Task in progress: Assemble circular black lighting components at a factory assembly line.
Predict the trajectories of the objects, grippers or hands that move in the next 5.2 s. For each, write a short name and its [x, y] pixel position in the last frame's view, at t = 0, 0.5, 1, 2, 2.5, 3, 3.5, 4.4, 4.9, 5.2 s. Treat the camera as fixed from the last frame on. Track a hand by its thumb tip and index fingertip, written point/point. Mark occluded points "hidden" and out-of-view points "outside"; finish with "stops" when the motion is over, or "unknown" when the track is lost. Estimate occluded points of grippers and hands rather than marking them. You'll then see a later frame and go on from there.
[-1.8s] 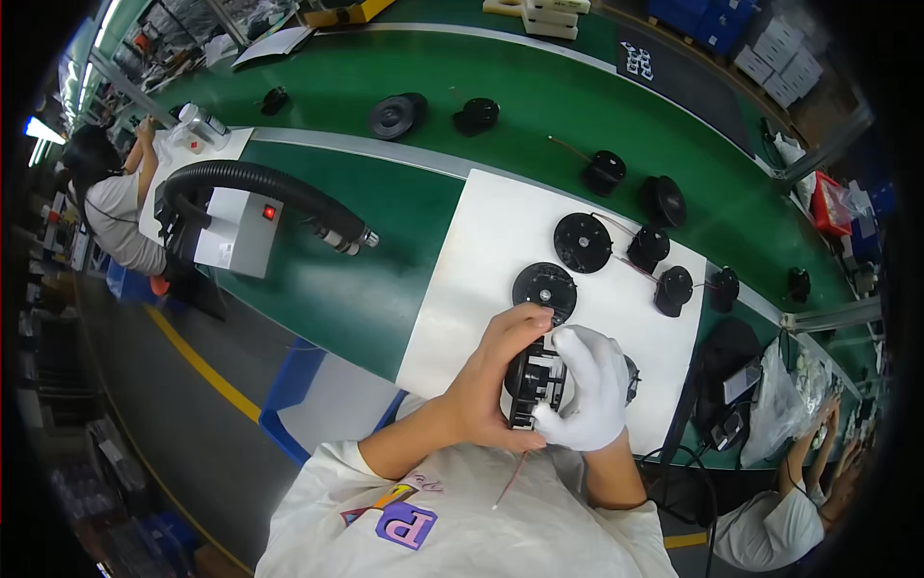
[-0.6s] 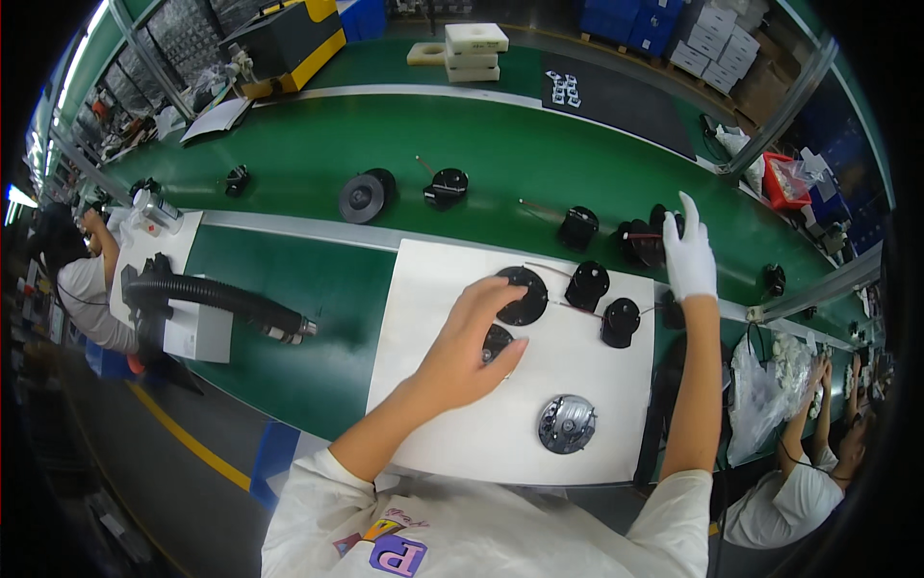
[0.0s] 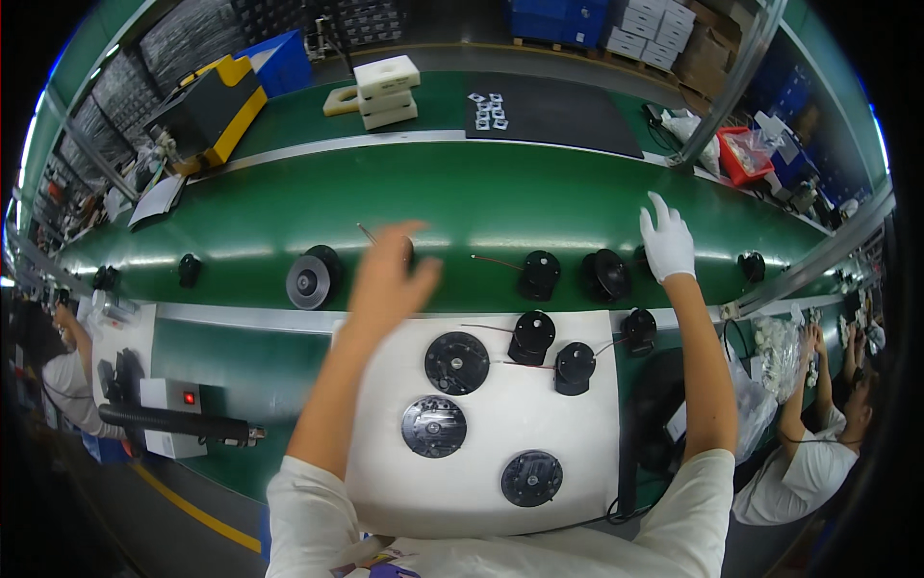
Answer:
black round assembly with wire: [648, 257] [739, 315] stops
black ribbed disc: [606, 275] [616, 280] [439, 405] [404, 501] stops
black round disc: [308, 282] [308, 282] [308, 282] [403, 264] [375, 379] [364, 406] [340, 433] [314, 402] [301, 483] [302, 498]
black round disc: [325, 266] [325, 266] [325, 266] [417, 259] [387, 381] [372, 409] [367, 424] [359, 429] stops
black housing with wire: [539, 273] [539, 273] [572, 272] [635, 310] [635, 310] [635, 310] [657, 293] [572, 274] [320, 413] [324, 427]
black housing with wire: [403, 253] [403, 253] [403, 253] [476, 253] [452, 406] [572, 418] [572, 430] stops
left hand: [431, 268]/[423, 225] [621, 310]/[637, 271] [455, 431]/[455, 374] [428, 295]/[410, 238] [395, 416]/[397, 365] [383, 444]/[384, 397] [361, 460]/[336, 409] [278, 410]/[285, 382] [258, 495]/[261, 470] [257, 505]/[265, 480]
right hand: [645, 217]/[656, 197] [698, 193]/[697, 170] [556, 271]/[571, 251] [471, 238]/[495, 234] [468, 354]/[425, 333] [561, 404]/[580, 374] [647, 271]/[667, 274] [594, 237]/[580, 227] [323, 376]/[299, 404] [319, 387]/[302, 417]

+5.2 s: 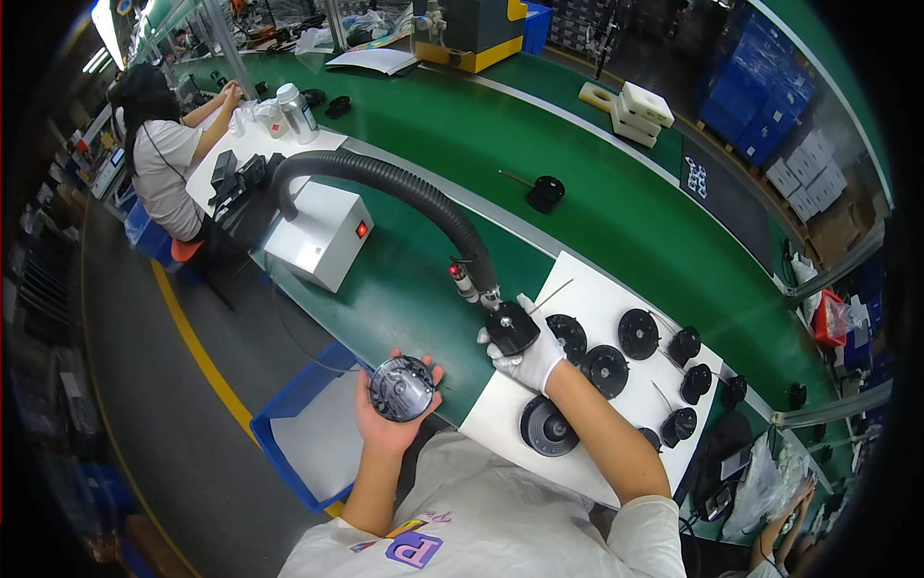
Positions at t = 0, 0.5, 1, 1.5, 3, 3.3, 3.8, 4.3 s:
black round disc: [401, 389] [427, 359] [485, 322] [583, 390] [609, 416] [593, 431] [550, 459] [622, 476]
black housing with wire: [511, 328] [524, 319] [625, 403] [642, 423] [627, 415] [610, 433] [570, 465] [649, 477]
left hand: [363, 370]/[396, 350] [391, 340]/[421, 320] [461, 302]/[492, 282] [550, 357]/[597, 337] [621, 442]/[620, 373] [612, 482]/[616, 374] [556, 506]/[585, 410] [624, 520]/[665, 456]
right hand: [525, 293]/[493, 309] [538, 293]/[508, 296] [639, 354]/[608, 338] [639, 417]/[640, 386] [613, 422]/[626, 367] [615, 423]/[630, 368] [544, 479]/[598, 462] [603, 500]/[649, 469]

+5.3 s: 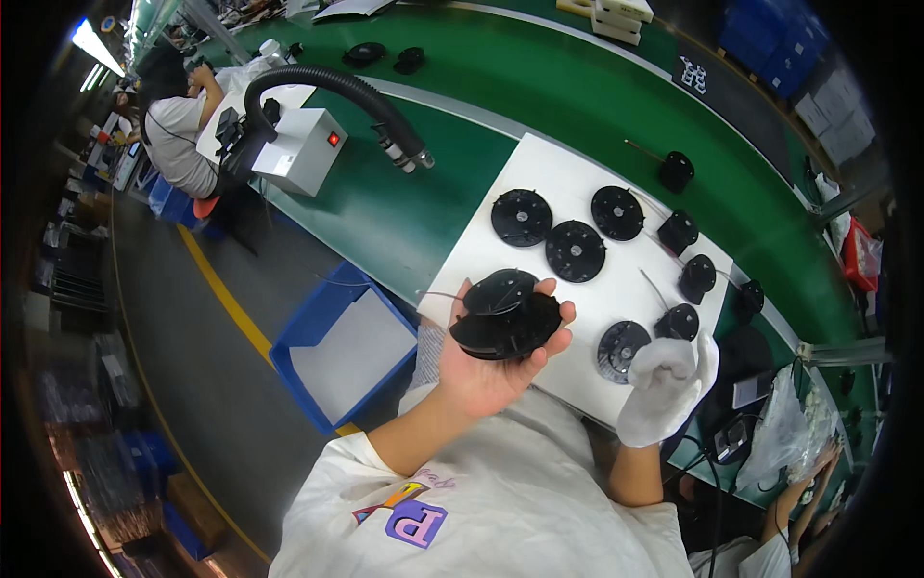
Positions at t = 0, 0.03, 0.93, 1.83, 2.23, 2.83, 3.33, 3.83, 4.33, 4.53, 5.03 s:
black round disc: [505, 327] [502, 321] [420, 338] [415, 327] [404, 325] [793, 226] [815, 297] stops
black round disc: [521, 218] [521, 218] [521, 218] [521, 218] [521, 218] [535, 220] [502, 219] [430, 196] [419, 255] [393, 267] [420, 220]
black housing with wire: [501, 299] [499, 293] [433, 331] [421, 320] [414, 321] [800, 233] [819, 300] stops
black housing with wire: [676, 171] [676, 171] [676, 171] [676, 171] [676, 171] [676, 171] [777, 235] [734, 186] [479, 200] [468, 200] [500, 197]
left hand: [468, 281]/[549, 278] [469, 279]/[548, 278] [471, 373]/[409, 295] [434, 332]/[396, 306] [427, 336]/[395, 289] [541, 231]/[541, 185] [506, 204]/[500, 196] [408, 178]/[433, 157] [377, 236]/[406, 207] [348, 263]/[378, 223] [382, 202]/[409, 182]
right hand: [695, 390]/[703, 323] [690, 386]/[699, 319] [559, 318]/[544, 276] [607, 286]/[597, 259] [517, 311]/[516, 271] [795, 229]/[801, 222] [765, 237]/[777, 230] [725, 181]/[723, 177] [490, 170]/[467, 186] [470, 172]/[447, 191] [506, 160]/[476, 158]

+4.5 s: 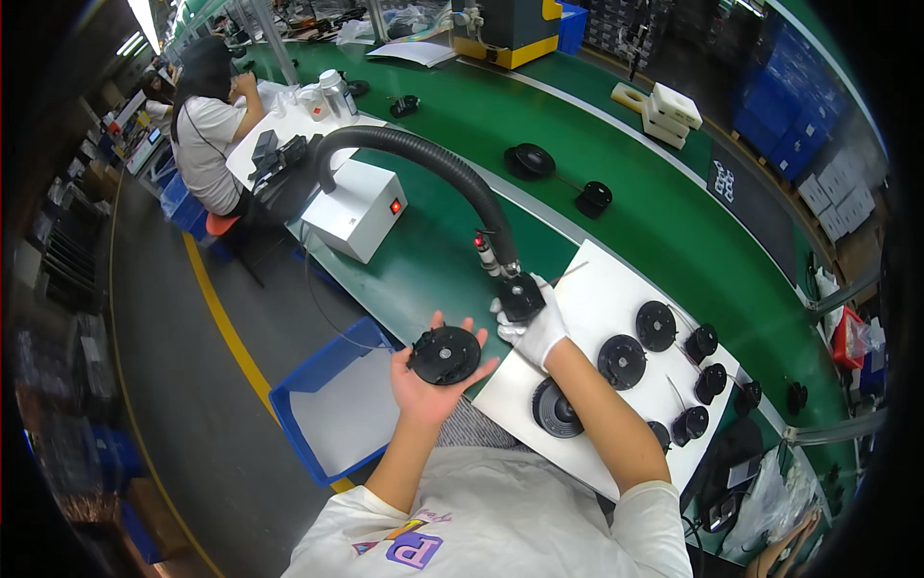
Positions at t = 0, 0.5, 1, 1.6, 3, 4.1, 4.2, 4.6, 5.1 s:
black round disc: [445, 355] [476, 311] [546, 347] [609, 395] [630, 398] [747, 324] [768, 300] [768, 325] [785, 358]
black housing with wire: [521, 298] [559, 302] [637, 397] [597, 408] [631, 400] [776, 325] [791, 303] [777, 324] [789, 359]
black round disc: [530, 160] [530, 160] [530, 160] [530, 160] [530, 160] [530, 160] [530, 160] [629, 252] [552, 324]
black housing with wire: [593, 199] [593, 199] [593, 199] [593, 199] [593, 199] [593, 199] [593, 199] [593, 199] [746, 286]
left hand: [408, 351]/[439, 313] [444, 290]/[475, 275] [503, 315]/[544, 298] [585, 410]/[608, 338] [623, 427]/[620, 353] [674, 320]/[658, 262] [669, 286]/[674, 234] [643, 272]/[662, 245] [589, 353]/[607, 314]
right hand: [532, 273]/[510, 291] [572, 271]/[544, 264] [644, 361]/[634, 345] [603, 417]/[613, 383] [626, 405]/[645, 349] [720, 309]/[740, 282] [751, 292]/[772, 275] [758, 317]/[773, 306] [696, 273]/[707, 279]

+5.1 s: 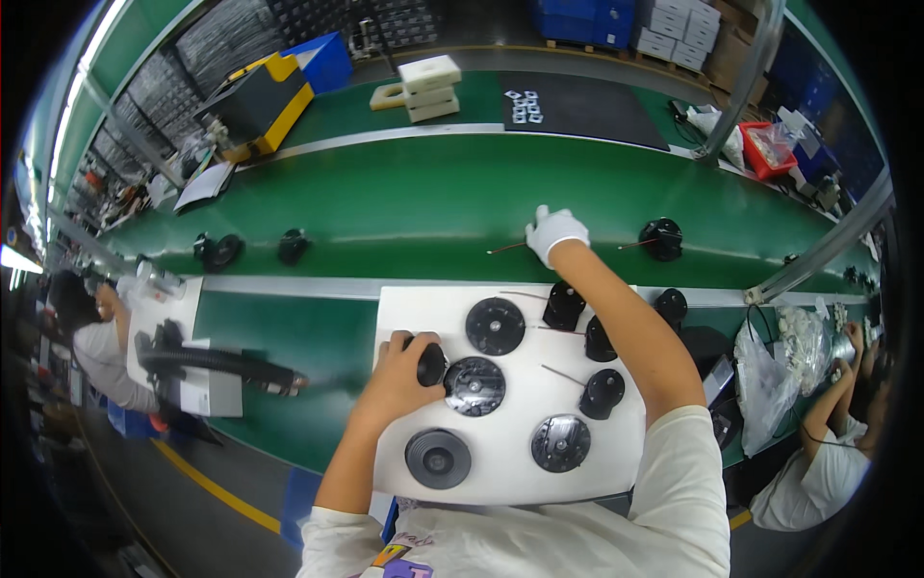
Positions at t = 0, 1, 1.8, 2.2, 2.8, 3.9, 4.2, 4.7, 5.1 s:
black round disc: [424, 361] [318, 458] [326, 431] [342, 380] [375, 453] [387, 500] [390, 516] [395, 515] [398, 509]
black housing with wire: [544, 238] [341, 382] [349, 385] [379, 490] [371, 539] [338, 533] [343, 546] stops
left hand: [439, 392]/[436, 346] [287, 468]/[291, 445] [288, 436]/[297, 408] [308, 383]/[312, 355] [307, 461]/[338, 407] [364, 539]/[368, 453] [382, 555]/[368, 471] [388, 551]/[386, 469] [377, 542]/[394, 467]
right hand: [530, 224]/[551, 218] [366, 329]/[350, 353] [374, 335]/[350, 353] [437, 386]/[389, 385] [465, 431]/[446, 430] [407, 509]/[395, 476] [411, 523]/[396, 489] [418, 526]/[405, 493] [425, 515]/[411, 483]

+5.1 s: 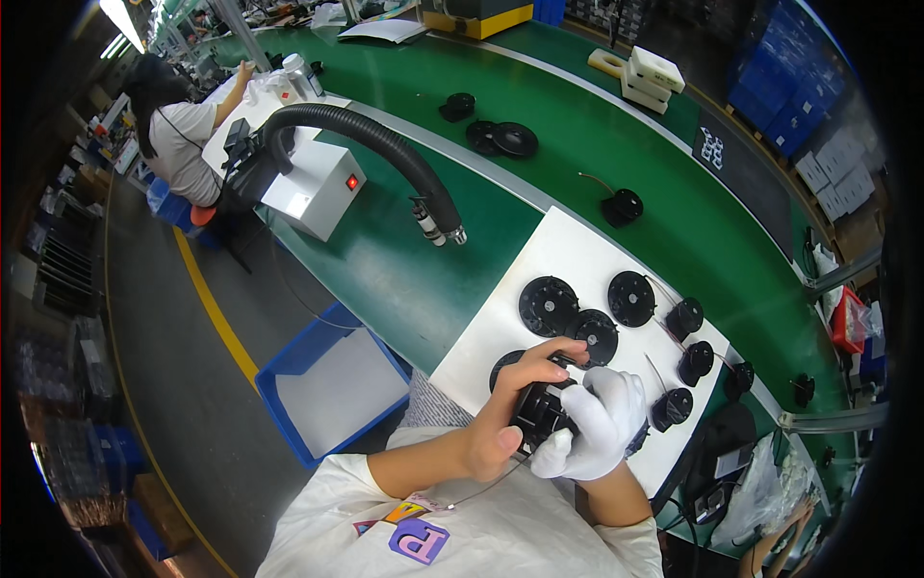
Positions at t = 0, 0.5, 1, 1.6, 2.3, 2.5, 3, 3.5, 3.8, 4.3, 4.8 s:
black round disc: [534, 409] [543, 394] [544, 404] [550, 401] [572, 428] [578, 431] [577, 439] [565, 432] [545, 387] [535, 396] [541, 422]
black housing with wire: [550, 413] [558, 399] [559, 409] [564, 404] [591, 429] [598, 433] [600, 443] [585, 434] [545, 362] [532, 368] [551, 422]
left hand: [509, 436]/[564, 360] [531, 410]/[564, 338] [538, 426]/[565, 349] [559, 452]/[568, 338] [582, 473]/[597, 365] [589, 479]/[609, 377] [588, 494]/[617, 410] [565, 492]/[598, 379] [528, 338]/[586, 349] [518, 336]/[583, 349] [475, 425]/[540, 389]
right hand: [546, 428]/[570, 385] [553, 408]/[569, 371] [553, 422]/[562, 382] [561, 403]/[575, 345] [571, 444]/[631, 402] [576, 451]/[633, 402] [579, 463]/[627, 429] [588, 474]/[643, 413] [656, 448]/[688, 396] [640, 442]/[669, 393] [527, 433]/[553, 421]

